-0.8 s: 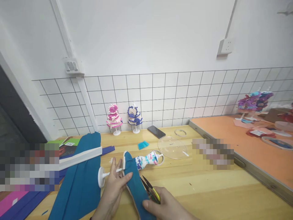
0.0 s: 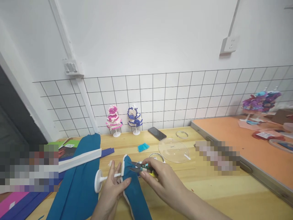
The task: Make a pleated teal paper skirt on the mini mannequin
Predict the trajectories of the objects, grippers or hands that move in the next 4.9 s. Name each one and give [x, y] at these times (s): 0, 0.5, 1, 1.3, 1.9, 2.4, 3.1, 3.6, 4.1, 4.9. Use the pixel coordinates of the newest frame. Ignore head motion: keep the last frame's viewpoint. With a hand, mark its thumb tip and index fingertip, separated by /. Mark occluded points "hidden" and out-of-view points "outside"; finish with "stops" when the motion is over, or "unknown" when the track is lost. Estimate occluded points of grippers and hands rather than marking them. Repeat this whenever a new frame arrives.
yellow and black thread snips: [143, 169] [141, 164] [140, 168] [139, 169] [139, 170] [139, 172] [138, 172] stops
left hand: [130, 174]/[113, 160] [126, 173]/[110, 160] [124, 174]/[110, 160] [126, 175]/[111, 161] [127, 177]/[113, 162] [127, 178]/[112, 163] stops
right hand: [144, 174]/[143, 171] [149, 169]/[144, 162] [148, 168]/[143, 165] [147, 170]/[142, 167] [146, 172]/[141, 167] [146, 172]/[141, 169] stops

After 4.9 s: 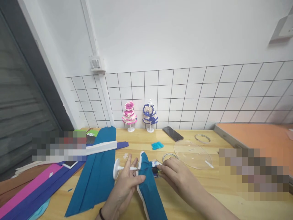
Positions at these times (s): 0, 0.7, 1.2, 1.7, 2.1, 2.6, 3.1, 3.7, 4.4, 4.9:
yellow and black thread snips: [155, 171] [155, 171] [156, 172] [155, 169] [159, 167] [158, 170] [156, 172] [157, 173] [157, 173] [165, 165]
teal paper strip with white edge: [152, 197] [152, 198] [150, 197] [148, 198] [145, 198] [150, 198] [152, 199] [152, 199] [152, 199] [148, 197]
left hand: [145, 174]/[130, 155] [146, 176]/[130, 156] [145, 175]/[130, 155] [142, 172]/[132, 158] [142, 170]/[141, 155] [145, 174]/[136, 157] [147, 176]/[135, 158] [146, 176]/[135, 158] [146, 177]/[134, 158] [143, 175]/[129, 154]
right hand: [162, 172]/[157, 169] [161, 172]/[157, 169] [163, 173]/[157, 169] [163, 172]/[157, 165] [165, 167]/[160, 164] [162, 171]/[157, 167] [161, 174]/[156, 170] [162, 173]/[156, 170] [163, 172]/[157, 169] [172, 171]/[164, 164]

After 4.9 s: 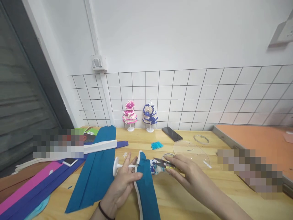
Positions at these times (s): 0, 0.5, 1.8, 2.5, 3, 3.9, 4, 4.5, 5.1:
mini mannequin with teal skirt: [151, 166] [150, 161] [158, 156] [156, 156] [151, 155] [152, 157] [151, 157] [149, 157] [153, 150]
yellow and black thread snips: [165, 164] hidden [176, 202] stops
teal paper strip with white edge: [147, 195] [149, 191] [143, 195] [147, 195] [144, 195] [144, 193] [142, 195] [141, 194] [140, 191]
left hand: [142, 173]/[129, 153] [144, 170]/[126, 147] [145, 168]/[141, 160] [148, 174]/[146, 167] [145, 170]/[143, 172] [145, 170]/[146, 168] [144, 168]/[146, 166] [143, 165]/[145, 166] [140, 163]/[141, 164]

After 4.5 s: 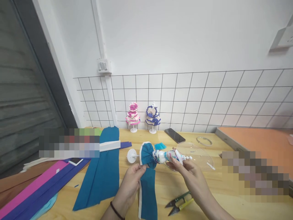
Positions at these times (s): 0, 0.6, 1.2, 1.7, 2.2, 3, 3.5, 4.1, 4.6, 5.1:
mini mannequin with teal skirt: [155, 156] [159, 150] [164, 146] [166, 145] [167, 143] [169, 144] [171, 143] [171, 143] [173, 141] [176, 139]
teal paper strip with white edge: [148, 193] [147, 190] [146, 189] [143, 185] [138, 175] [138, 174] [145, 167] [138, 176] [133, 178] [132, 179]
left hand: [149, 165]/[151, 165] [146, 163]/[146, 163] [147, 171]/[133, 153] [136, 171]/[133, 152] [130, 162]/[125, 148] [134, 162]/[126, 148] [136, 157]/[123, 142] [131, 166]/[129, 150] [130, 169]/[134, 152] [123, 155]/[117, 147]
right hand: [171, 159]/[167, 158] [178, 152]/[174, 154] [185, 148]/[182, 151] [189, 147]/[184, 149] [190, 146]/[186, 149] [194, 144]/[187, 146] [197, 143]/[191, 148] [196, 142]/[192, 149] [200, 142]/[195, 147] [205, 139]/[198, 145]

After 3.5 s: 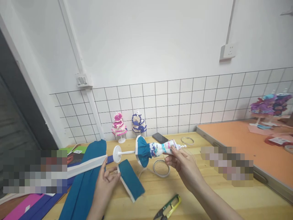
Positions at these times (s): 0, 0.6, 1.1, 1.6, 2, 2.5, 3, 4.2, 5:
mini mannequin with teal skirt: [151, 150] [150, 150] [152, 149] [154, 146] [152, 161] [156, 166] [162, 165] [143, 163] [134, 159]
teal paper strip with white edge: [131, 180] [126, 192] [121, 196] stops
left hand: [120, 171]/[107, 157] [118, 182]/[116, 164] [117, 186]/[121, 166] [107, 172]/[101, 163] [128, 183]/[131, 173] [140, 181]/[146, 182] [148, 182]/[154, 175] [137, 185]/[142, 185] [134, 181]/[136, 175]
right hand: [172, 147]/[168, 153] [171, 146]/[169, 153] [173, 145]/[171, 151] [177, 143]/[174, 148] [173, 149]/[172, 161] [172, 151]/[174, 162] [178, 146]/[180, 158] [142, 181]/[134, 178] [144, 176]/[137, 163]

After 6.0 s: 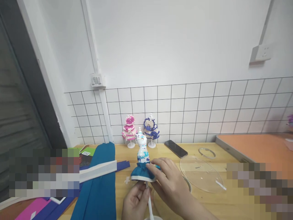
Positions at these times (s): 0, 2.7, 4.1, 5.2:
mini mannequin with teal skirt: [143, 163] [166, 157] stops
left hand: [151, 188]/[148, 179] [151, 168]/[156, 166] [161, 163]/[147, 154] [169, 169]/[150, 158]
right hand: [154, 174]/[147, 167] [168, 146]/[164, 152] [168, 145]/[168, 150] [168, 148]/[169, 149]

